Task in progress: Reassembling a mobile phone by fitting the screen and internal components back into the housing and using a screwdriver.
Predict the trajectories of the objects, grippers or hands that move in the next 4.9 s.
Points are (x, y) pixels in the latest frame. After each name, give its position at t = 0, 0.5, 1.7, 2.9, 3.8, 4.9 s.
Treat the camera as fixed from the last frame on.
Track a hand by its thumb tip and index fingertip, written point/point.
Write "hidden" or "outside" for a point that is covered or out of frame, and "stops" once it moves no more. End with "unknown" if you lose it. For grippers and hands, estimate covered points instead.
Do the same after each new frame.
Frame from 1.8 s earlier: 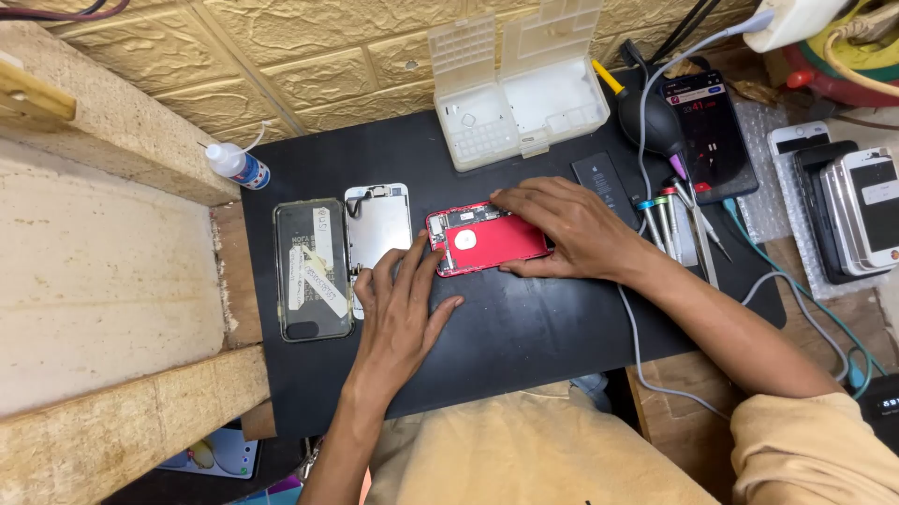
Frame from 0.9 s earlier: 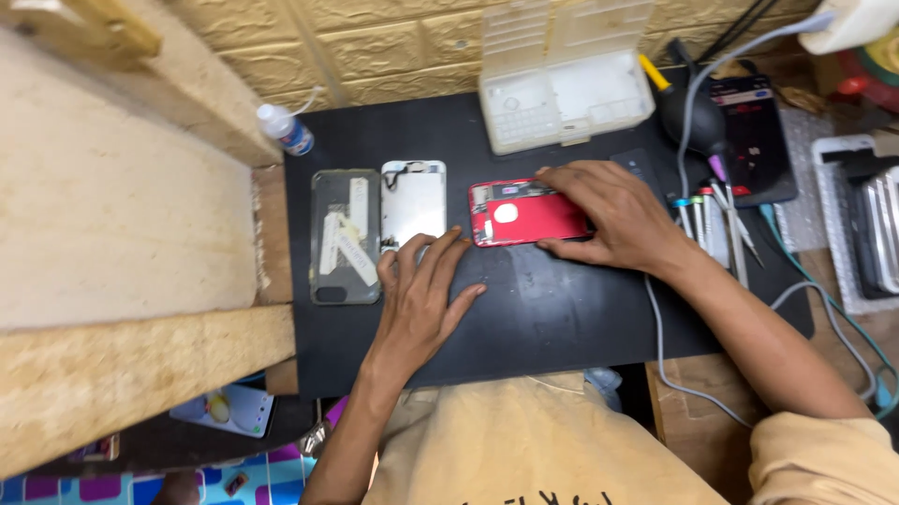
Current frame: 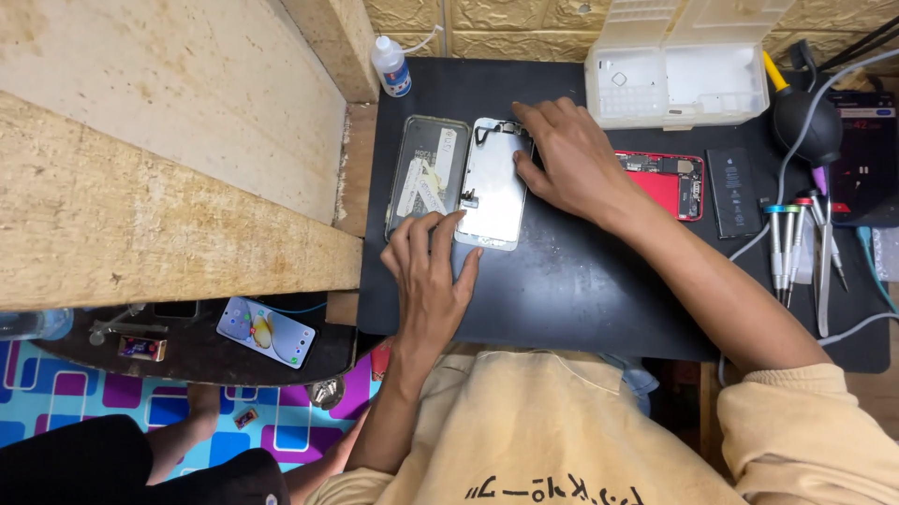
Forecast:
red phone housing: (649, 185) (649, 185) (629, 186) (521, 139) (496, 162) (496, 162)
white phone screen assembly: (494, 184) (514, 185) (550, 278) (503, 268) (580, 210) (599, 235)
left hand: (477, 250)/(462, 217) (476, 249)/(453, 216) (515, 274)/(515, 226) (459, 267)/(447, 227) (542, 224)/(531, 178) (591, 284)/(566, 224)
right hand: (521, 155)/(515, 112) (543, 146)/(537, 133) (646, 224)/(650, 147) (503, 177)/(551, 121) (622, 293)/(608, 258) (627, 172)/(626, 161)

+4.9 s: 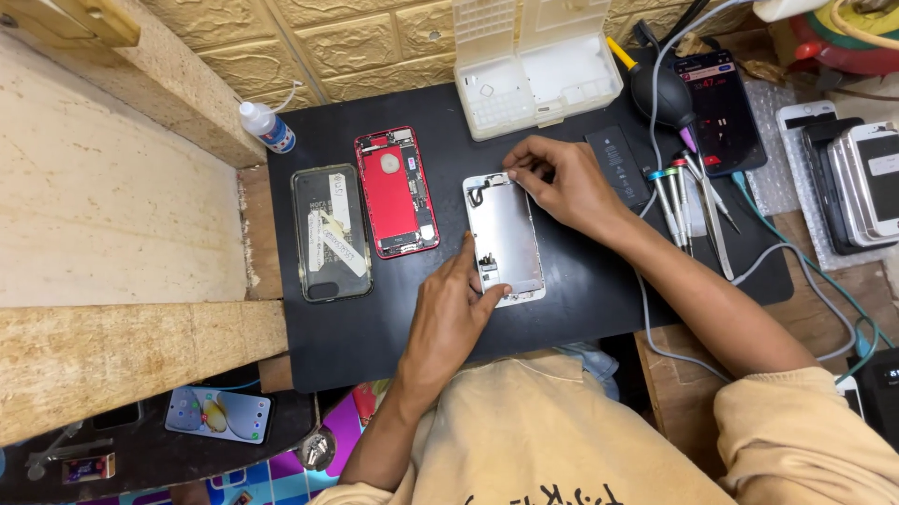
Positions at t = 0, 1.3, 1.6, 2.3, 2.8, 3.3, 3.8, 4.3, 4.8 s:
red phone housing: (396, 192) (396, 192) (396, 192) (393, 193) (409, 238) (423, 253) (375, 289) (373, 274) (467, 232)
white phone screen assembly: (503, 238) (502, 241) (502, 241) (502, 241) (502, 241) (502, 246) (495, 242) (403, 212) (391, 217)
left hand: (506, 288)/(470, 236) (493, 283)/(477, 243) (479, 284)/(464, 248) (411, 260)/(356, 215) (404, 267)/(389, 230) (416, 281)/(405, 246) (369, 317)/(367, 291) (375, 306)/(368, 280) (475, 270)/(450, 231)
right hand: (511, 175)/(506, 165) (660, 174)/(660, 163) (601, 176)/(618, 151) (395, 144)/(404, 125) (467, 175)/(466, 155) (501, 251)/(504, 179) (500, 202)/(500, 168) (385, 184)/(385, 155) (525, 183)/(505, 198)

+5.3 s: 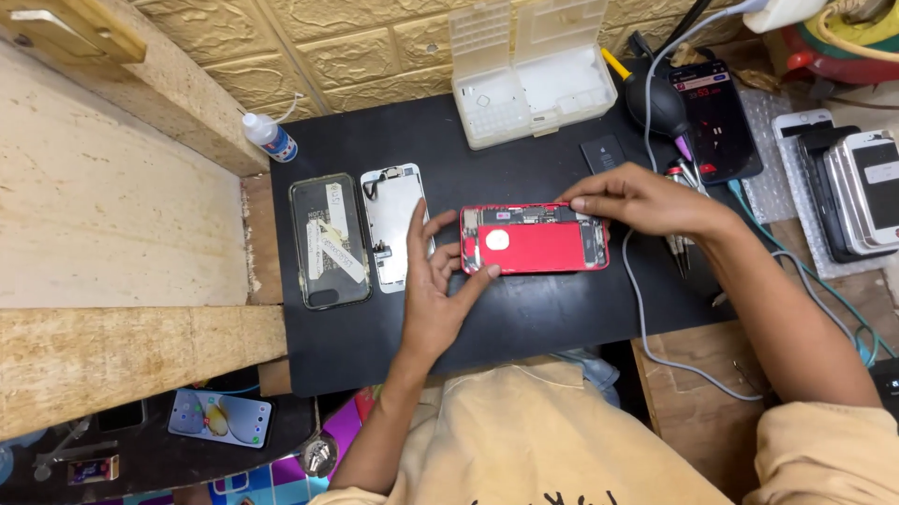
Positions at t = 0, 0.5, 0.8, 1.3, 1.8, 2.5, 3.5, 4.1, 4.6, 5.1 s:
red phone housing: (534, 238) (514, 235) (512, 236) (504, 235) (495, 233) (505, 235) stops
black phone battery: (604, 154) (604, 154) (605, 173) (609, 160) (488, 239) (516, 213) (509, 269) (496, 240) stops
left hand: (496, 270)/(421, 203) (478, 276)/(467, 207) (479, 279)/(466, 216) (480, 276)/(453, 217) (460, 239)/(479, 259) (455, 248)/(456, 229) (485, 277)/(491, 296) (473, 264)/(474, 255) stops
right hand: (572, 202)/(550, 206) (551, 201)/(543, 194) (610, 186)/(622, 160) (620, 172)/(629, 171) (527, 247)/(515, 235) (558, 222)/(549, 209) (557, 286)/(543, 273) (542, 251)/(530, 248) (536, 246)/(529, 244) (522, 250)/(523, 222)

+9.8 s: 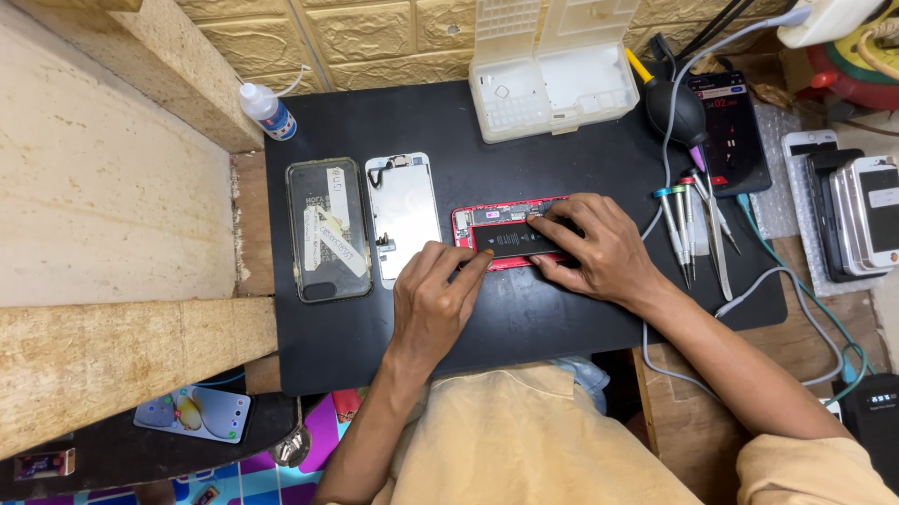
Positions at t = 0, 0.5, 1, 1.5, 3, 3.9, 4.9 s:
black phone battery: (518, 238) (518, 237) (517, 242) (514, 240) (527, 249) (530, 246) (537, 274)
left hand: (482, 263)/(490, 258) (481, 262)/(489, 257) (482, 264)/(490, 259) (482, 263)/(490, 258) (486, 264)/(490, 263) (532, 289)/(522, 255) (536, 300)/(522, 255)

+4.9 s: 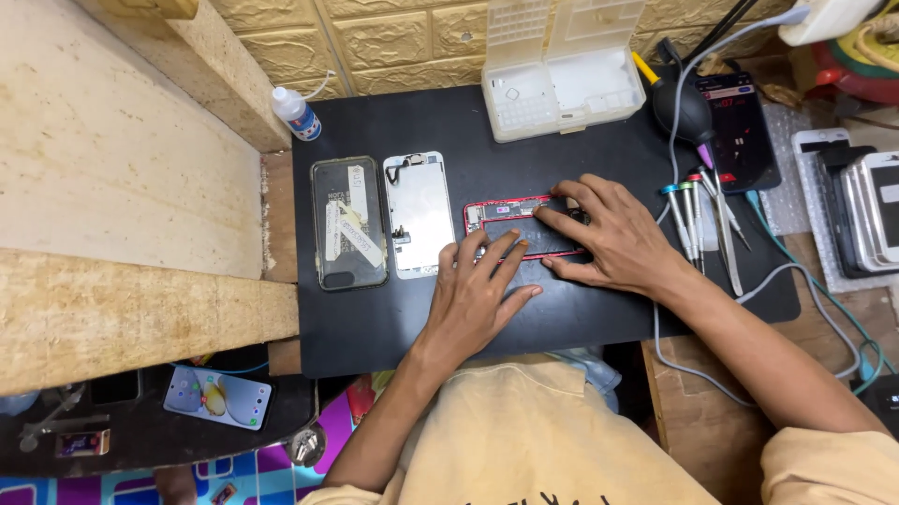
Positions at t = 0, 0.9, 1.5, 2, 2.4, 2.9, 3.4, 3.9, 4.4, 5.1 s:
red phone housing: (528, 230) (528, 228) (529, 229) (529, 229) (528, 228) (527, 227) (531, 229) (544, 195) (539, 178) (541, 179)
left hand: (541, 287)/(528, 245) (487, 287)/(479, 261) (488, 287)/(475, 253) (510, 262)/(479, 218) (502, 259)/(476, 221) (502, 266)/(475, 222) (503, 304)/(489, 264) (497, 295)/(485, 259) (480, 290)/(474, 263) (435, 272)/(377, 228)
right hand: (542, 256)/(540, 215) (540, 260)/(537, 216) (545, 261)/(539, 209) (543, 260)/(540, 214) (541, 259)/(537, 215) (541, 258)/(539, 213) (542, 258)/(539, 198) (557, 226)/(573, 183) (547, 201)/(557, 170) (430, 166)/(419, 133)

